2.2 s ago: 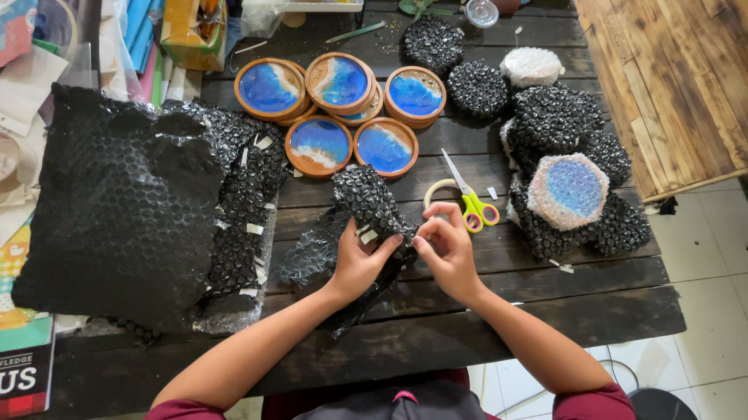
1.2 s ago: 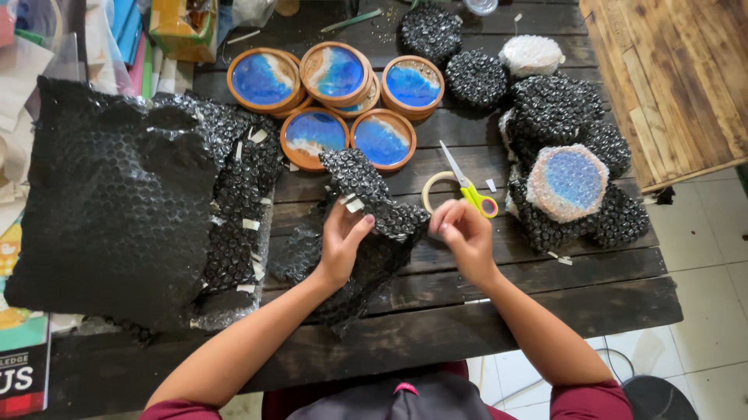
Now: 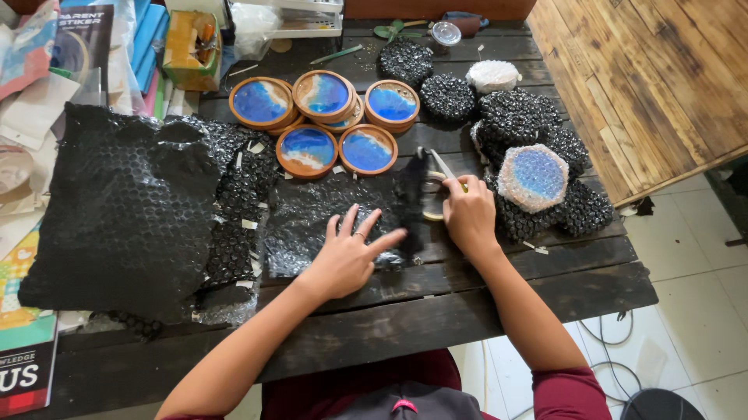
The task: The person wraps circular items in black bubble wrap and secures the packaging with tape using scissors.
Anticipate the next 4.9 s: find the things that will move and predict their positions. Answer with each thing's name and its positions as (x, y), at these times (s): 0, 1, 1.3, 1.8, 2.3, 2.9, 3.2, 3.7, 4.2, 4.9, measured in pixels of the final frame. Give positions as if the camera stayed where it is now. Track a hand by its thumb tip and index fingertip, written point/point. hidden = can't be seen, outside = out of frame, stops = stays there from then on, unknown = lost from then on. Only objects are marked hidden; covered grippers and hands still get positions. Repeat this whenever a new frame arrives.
round wooden coaster with blue resin: (323, 93) (323, 93) (323, 93) (323, 93) (323, 93) (322, 99) (347, 104) (374, 212) (368, 220) (368, 218)
left hand: (366, 263)/(401, 232) (396, 285)/(401, 242) (396, 285)/(400, 243) (396, 284)/(399, 244) (395, 283)/(397, 245) (397, 283)/(398, 244) (399, 285)/(397, 232) (373, 268)/(375, 256) (376, 268)/(373, 256) (384, 276)/(381, 243)
right hand: (450, 201)/(447, 186) (407, 172)/(401, 153) (353, 175)/(372, 137) (334, 177)/(329, 157) (326, 172)/(324, 170) (326, 116)/(325, 116) (360, 113)/(364, 104) (389, 189)/(388, 180) (391, 207)/(392, 186) (430, 192)/(444, 196)

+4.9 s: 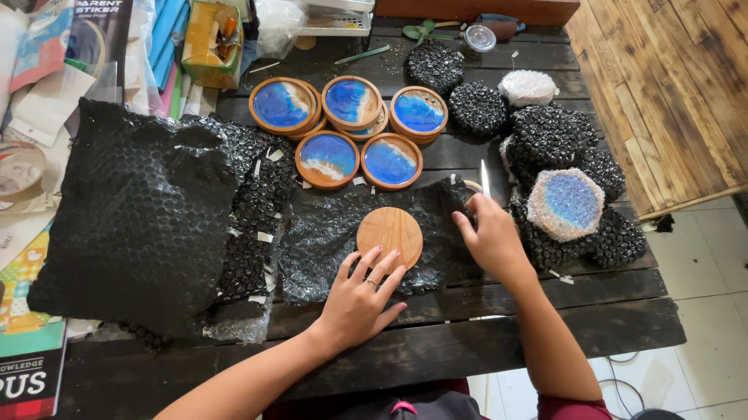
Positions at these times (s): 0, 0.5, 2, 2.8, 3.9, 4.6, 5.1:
small black bubble wrap sheet: (376, 243) (352, 242) (345, 247) (405, 239) (409, 236) (397, 235) (391, 239)
left hand: (404, 303)/(402, 269) (406, 305)/(398, 271) (303, 247)/(279, 214) (407, 238)/(414, 213) (414, 257)/(428, 243) (409, 266)/(403, 212) (400, 289)/(391, 227)
right hand: (456, 215)/(471, 220) (398, 239)/(405, 225) (407, 235)/(407, 236) (466, 220)/(458, 221) (454, 229)/(473, 213) (411, 239)/(423, 224) (398, 249)/(405, 234)

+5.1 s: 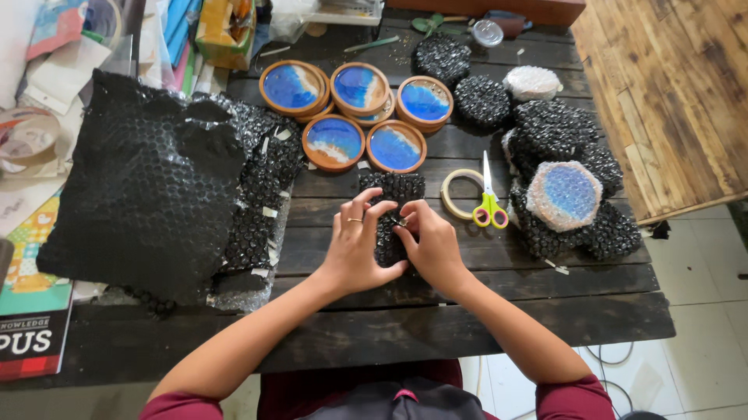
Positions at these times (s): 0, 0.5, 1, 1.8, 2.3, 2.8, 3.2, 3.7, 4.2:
yellow-handled scissors: (487, 197) (487, 197) (487, 197) (487, 197) (487, 197) (487, 197) (487, 197) (491, 197) (485, 181)
left hand: (399, 267)/(393, 204) (367, 240)/(376, 221) (366, 243)/(371, 235) (365, 247)/(377, 234) (369, 248)/(376, 234) (368, 246)/(376, 233) (366, 248)/(372, 239) (408, 245)/(401, 236) (460, 211)/(461, 209)
right hand: (398, 230)/(406, 215) (386, 241)/(390, 227) (409, 240)/(391, 230) (397, 247)/(385, 235) (410, 239)/(401, 229) (399, 244)/(391, 235) (392, 268)/(390, 244) (492, 219)/(499, 206) (486, 206)/(499, 189)

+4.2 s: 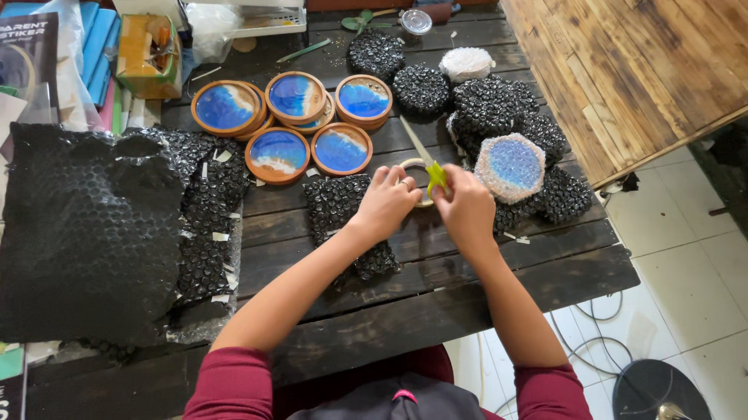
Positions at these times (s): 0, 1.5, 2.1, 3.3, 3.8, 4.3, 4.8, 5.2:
yellow-handled scissors: (431, 167) (478, 178) (478, 179) (473, 172) (399, 214) (410, 203) stops
roll of cream tape: (417, 183) (436, 158) (433, 157) (425, 167) (398, 144) (430, 168) stops
left hand: (413, 200)/(413, 198) (403, 167)/(399, 154) (400, 165)/(399, 159) (384, 168)/(392, 170) (369, 153)/(373, 154) (398, 172)/(398, 174) stops
right hand: (435, 191)/(443, 172) (446, 178)/(459, 165) (445, 184)/(456, 168) (462, 175)/(454, 164) (401, 244)/(375, 235) (405, 229)/(393, 227) (405, 224)/(398, 226) (404, 216)/(401, 227)

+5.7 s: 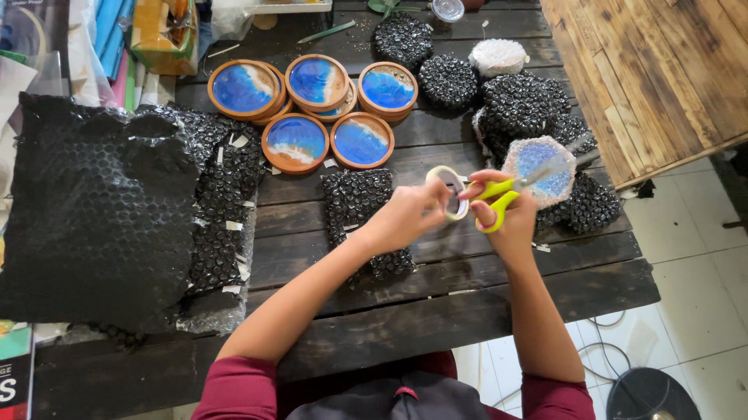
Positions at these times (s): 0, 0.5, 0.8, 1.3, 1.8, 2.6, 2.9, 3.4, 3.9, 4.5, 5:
small black bubble wrap sheet: (365, 224) (365, 224) (365, 224) (365, 224) (365, 224) (365, 224) (359, 222) (372, 219) (368, 211) stops
yellow-handled scissors: (514, 188) (465, 166) (440, 186) stops
short cut strip of tape: hidden hidden hidden (353, 270) (345, 261) (333, 259) (367, 217) (383, 205) (353, 216) (333, 210) hidden
left hand: (442, 214)/(442, 202) (417, 225)/(411, 220) (362, 245)/(360, 246) (357, 266)/(359, 263) (355, 262)/(355, 260) (348, 256)/(346, 251) (324, 238)/(354, 219) (330, 247)/(350, 219) (366, 248)/(357, 226) (355, 239)/(353, 228) (354, 240)/(352, 227)
right hand: (468, 204)/(474, 178) (456, 193)/(474, 192) (453, 206)/(461, 202) (367, 274)/(347, 259) (361, 259)/(359, 257) (367, 259)/(368, 257) (389, 220)/(392, 218) (400, 204)/(401, 203) (379, 214)/(377, 212) (369, 222)/(360, 223) (364, 226)/(359, 223)

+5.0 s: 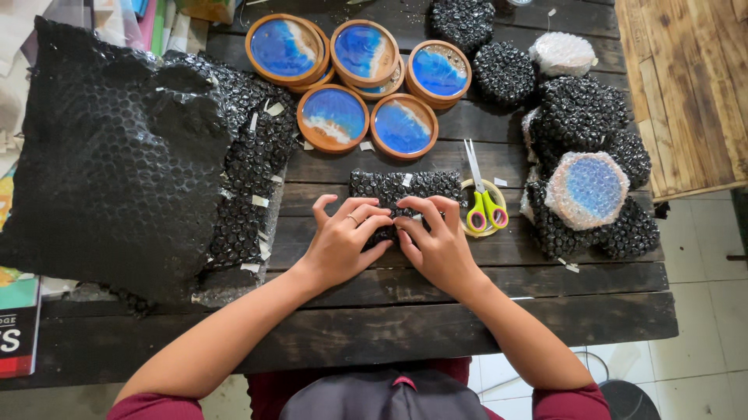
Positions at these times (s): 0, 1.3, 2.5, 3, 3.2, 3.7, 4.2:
small black bubble wrap sheet: (406, 205) (407, 204) (406, 204) (390, 202) stops
left hand: (386, 237)/(387, 224) (391, 238)/(394, 223) (386, 238)/(393, 220) (366, 235)/(374, 216) stops
right hand: (401, 226)/(397, 222) (428, 243)/(399, 227) (443, 221)/(423, 217) (478, 207)/(492, 195) (473, 208)/(490, 195) (479, 219)/(503, 199) (490, 208)/(499, 176)

